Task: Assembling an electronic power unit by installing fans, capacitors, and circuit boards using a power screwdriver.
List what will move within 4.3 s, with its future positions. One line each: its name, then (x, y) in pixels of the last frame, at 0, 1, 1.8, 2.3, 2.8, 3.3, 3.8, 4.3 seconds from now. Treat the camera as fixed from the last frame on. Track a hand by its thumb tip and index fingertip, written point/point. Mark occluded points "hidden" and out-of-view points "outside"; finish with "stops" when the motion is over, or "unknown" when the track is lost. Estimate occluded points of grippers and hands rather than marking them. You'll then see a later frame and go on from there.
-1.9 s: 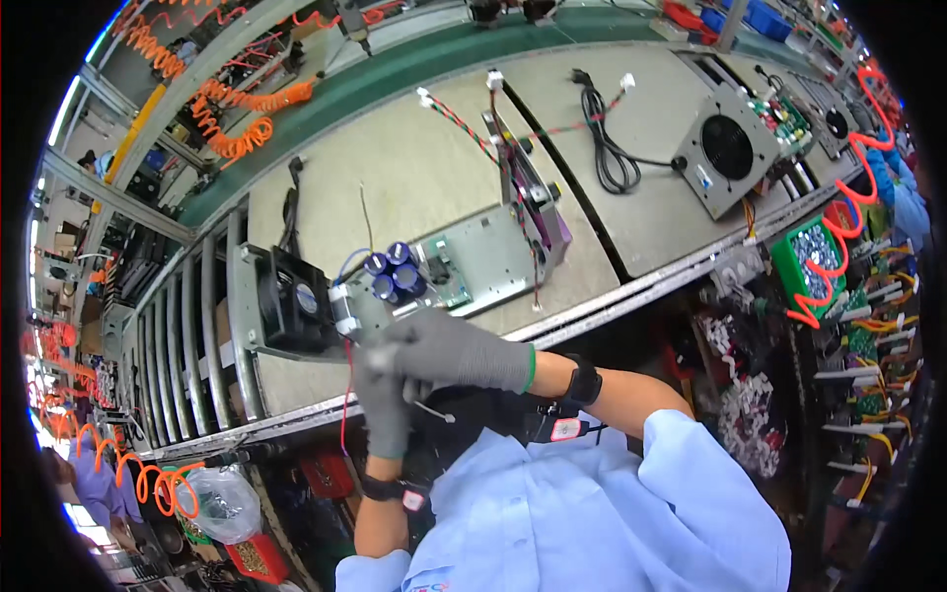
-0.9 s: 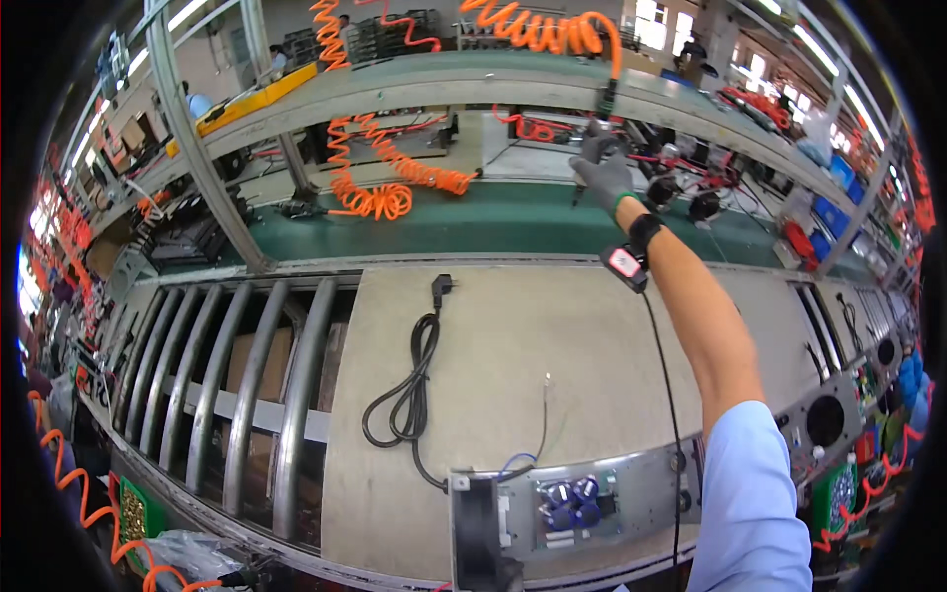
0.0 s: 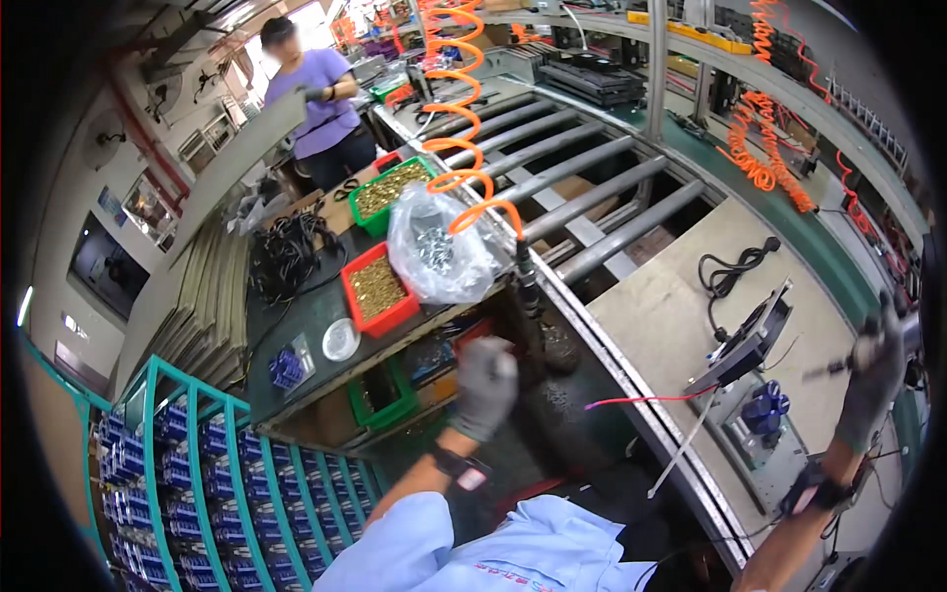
pneumatic screwdriver with orange hose: (870, 349) (814, 500) (802, 523) (810, 528) (807, 512) (807, 506) (800, 488) (809, 486)
small round white screw dish: (340, 340) (614, 447) (731, 505) stops
left hand: (503, 358)/(504, 348) (586, 463)/(601, 402) (692, 520)/(726, 486) (693, 521)/(726, 487) (692, 524)/(728, 495) (695, 523)/(728, 482) stops
right hand: (889, 318)/(899, 295) (781, 480)/(794, 474) (774, 504)/(791, 488) (779, 501)/(791, 498) (769, 486)/(788, 479) (769, 482)/(784, 470) (761, 470)/(774, 462) (772, 466)/(781, 458)

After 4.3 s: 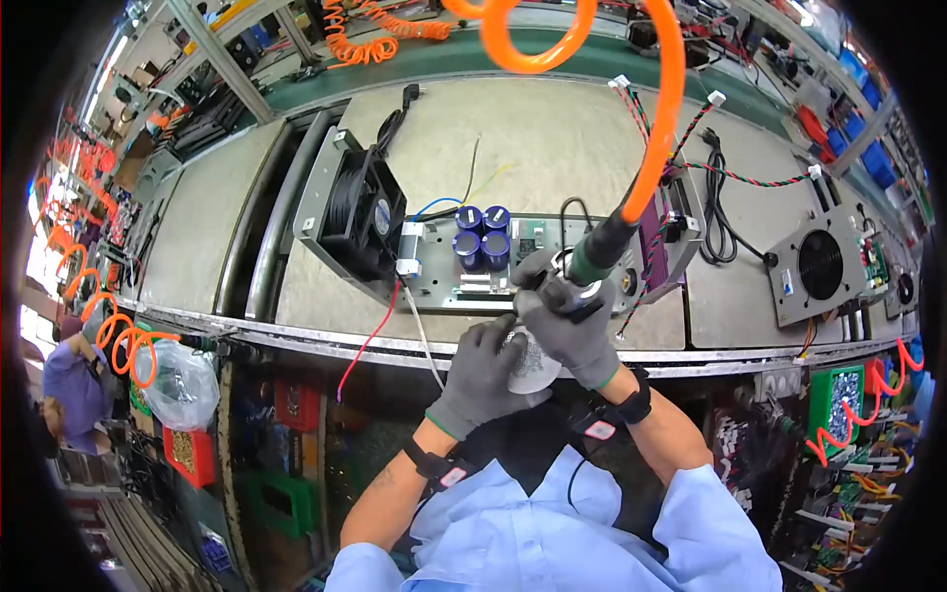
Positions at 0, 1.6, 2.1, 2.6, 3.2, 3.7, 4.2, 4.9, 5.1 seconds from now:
pneumatic screwdriver with orange hose: (570, 287) (606, 295) (580, 291) (486, 227) (446, 205) (605, 290) (604, 306) (635, 239) (624, 134)
right hand: (525, 293)/(525, 278) (538, 303)/(545, 289) (532, 296)/(529, 285) (432, 250)/(432, 229) (406, 232)/(413, 218) (534, 296)/(542, 261) (538, 309)/(542, 280) (553, 253)/(567, 221) (567, 141)/(576, 121)

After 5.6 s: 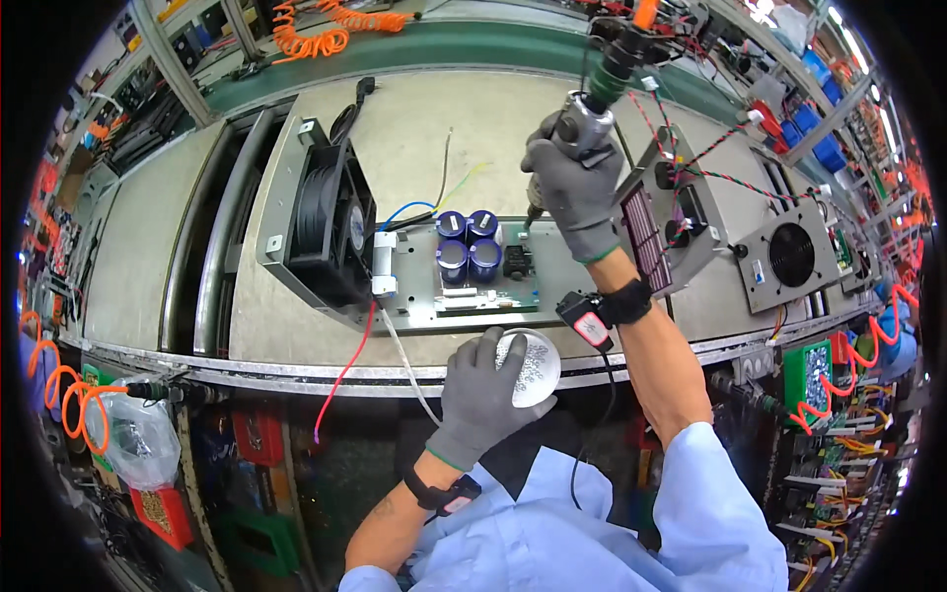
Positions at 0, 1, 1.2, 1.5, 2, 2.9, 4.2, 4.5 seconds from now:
pneumatic screwdriver with orange hose: (583, 127) (599, 288) (630, 176) (437, 103) (424, 118) outside hidden outside
small round white screw dish: (527, 367) (529, 363) (531, 359) (537, 361) (542, 365) (539, 388) (212, 583) (196, 557)
left hand: (542, 400)/(524, 343) (544, 398)/(532, 344) (546, 399)/(539, 350) (550, 395)/(536, 343) (552, 400)/(537, 345) (553, 423)/(528, 360) (225, 563)/(204, 576) (202, 552)/(186, 568)
right hand: (531, 141)/(544, 134) (532, 305)/(541, 263) (525, 190)/(529, 159) (410, 135)/(414, 119) (406, 149)/(417, 139) outside (483, 172)/(493, 174) (471, 182)/(458, 176)

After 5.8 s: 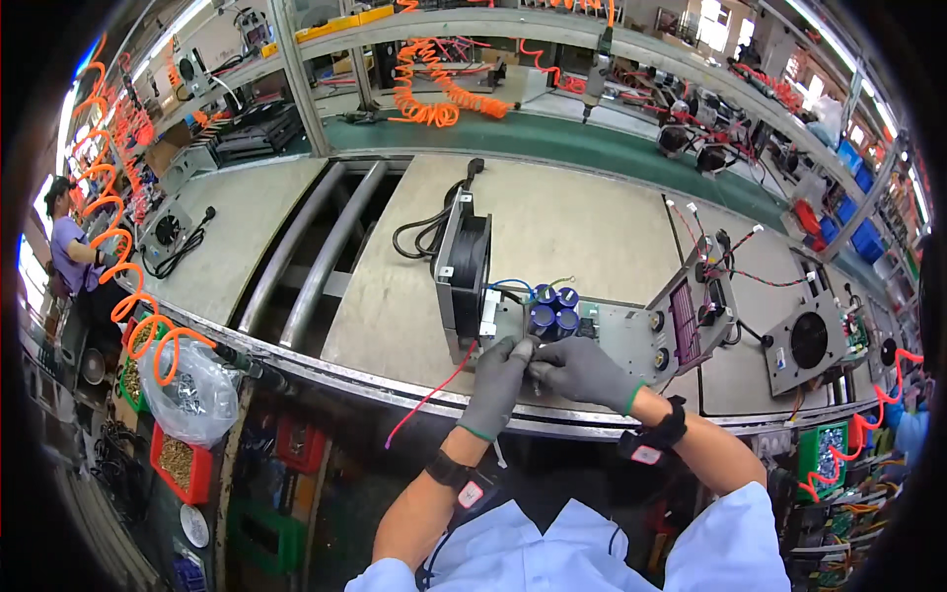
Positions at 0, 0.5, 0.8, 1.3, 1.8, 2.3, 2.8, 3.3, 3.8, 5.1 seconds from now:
thin brown wire: (524, 323) (501, 336) (515, 339) (536, 350) (533, 355) (533, 356) (532, 343) (532, 341) (537, 341) hidden
yellow-green ground wire: (556, 283) (513, 287) (518, 306) (544, 275) (544, 275) (544, 275) (544, 275) (544, 275) (544, 275) (530, 284)
left hand: (524, 342)/(535, 340) (496, 358)/(490, 356) (521, 369)/(508, 371) (552, 367)/(548, 383) (545, 368)/(542, 383) (537, 362)/(534, 354) (523, 361)/(534, 345) (522, 360)/(532, 343) (523, 363)/(532, 345) (522, 376)/(526, 348)
right hand: (533, 366)/(534, 364) (508, 272)/(521, 269) (514, 286)/(534, 285) (563, 358)/(577, 367) (543, 389)/(551, 414) (556, 394)/(564, 390) (562, 354)/(558, 342) (567, 357)/(563, 349) (566, 360)/(566, 352) (515, 286)/(518, 285)

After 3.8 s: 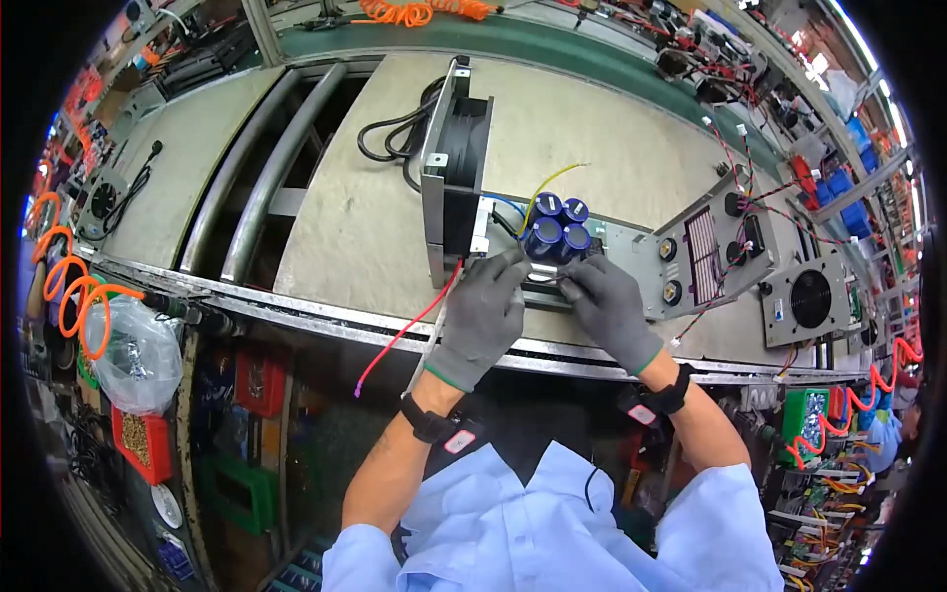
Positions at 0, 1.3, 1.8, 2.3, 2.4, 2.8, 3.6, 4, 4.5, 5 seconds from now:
white sleeved cable with connector: (423, 357) (423, 357) (423, 357) (423, 357) (423, 357) (423, 357) (423, 357) (438, 351) (456, 343) (537, 332)
yellow-green ground wire: (540, 188) (521, 192) (500, 219) (478, 221) (475, 222) (486, 222) hidden hidden hidden (561, 188)
left hand: (514, 288)/(526, 265) (512, 302)/(516, 268) (502, 295)/(499, 273) (481, 293)/(486, 265) (479, 292)/(486, 259) (485, 293)/(491, 249) (531, 300)/(540, 259) (475, 326)/(479, 299) (436, 330)/(432, 310) (531, 313)/(536, 327)
right hand: (565, 285)/(566, 276) (505, 194)/(507, 193) (503, 209)/(503, 196) (480, 209)/(492, 192) (472, 207)/(482, 189) (498, 190)/(503, 188) (551, 182)/(552, 179) (559, 176)/(589, 171) (452, 322)/(454, 340) (534, 428)/(537, 433)

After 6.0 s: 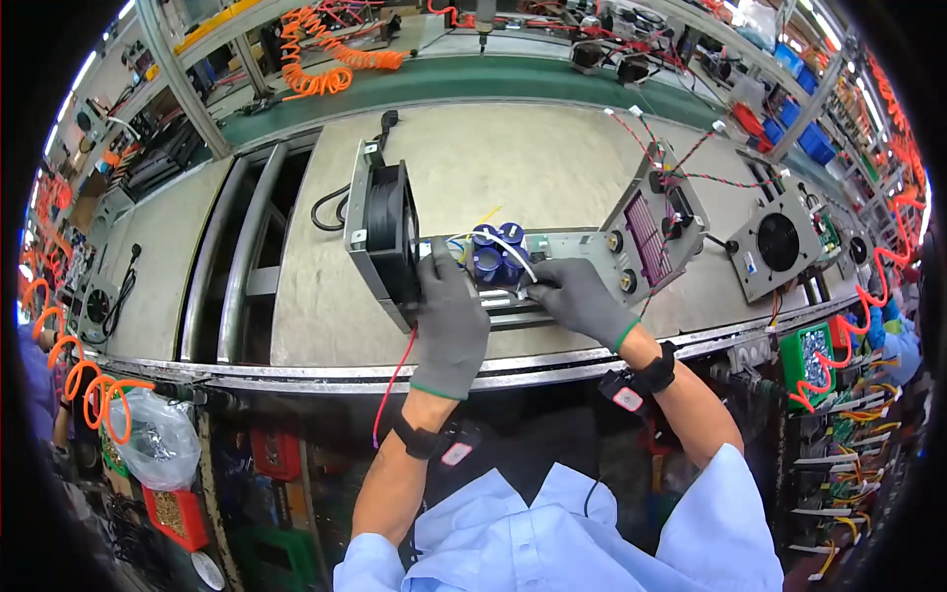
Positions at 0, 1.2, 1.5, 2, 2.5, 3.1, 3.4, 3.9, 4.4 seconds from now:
red wire with purple terminal: (392, 383) (392, 383) (464, 379) (506, 314) (490, 278) (489, 276) (489, 278) (492, 268) (492, 268)
left hand: (465, 278)/(438, 239) (448, 328)/(444, 304) (455, 373)/(454, 375) (500, 318)/(492, 327) (493, 330)/(492, 320) (496, 334)/(495, 323) (497, 336)/(496, 323) (480, 335)/(479, 324) (460, 324)/(453, 306)
right hand: (530, 289)/(527, 280) (520, 297)/(543, 296) (523, 324)/(540, 321) (569, 334)/(571, 331) (553, 266)/(552, 261) (555, 266)/(555, 262) (551, 268)/(558, 266) (554, 358)/(563, 351) (713, 435)/(712, 438)

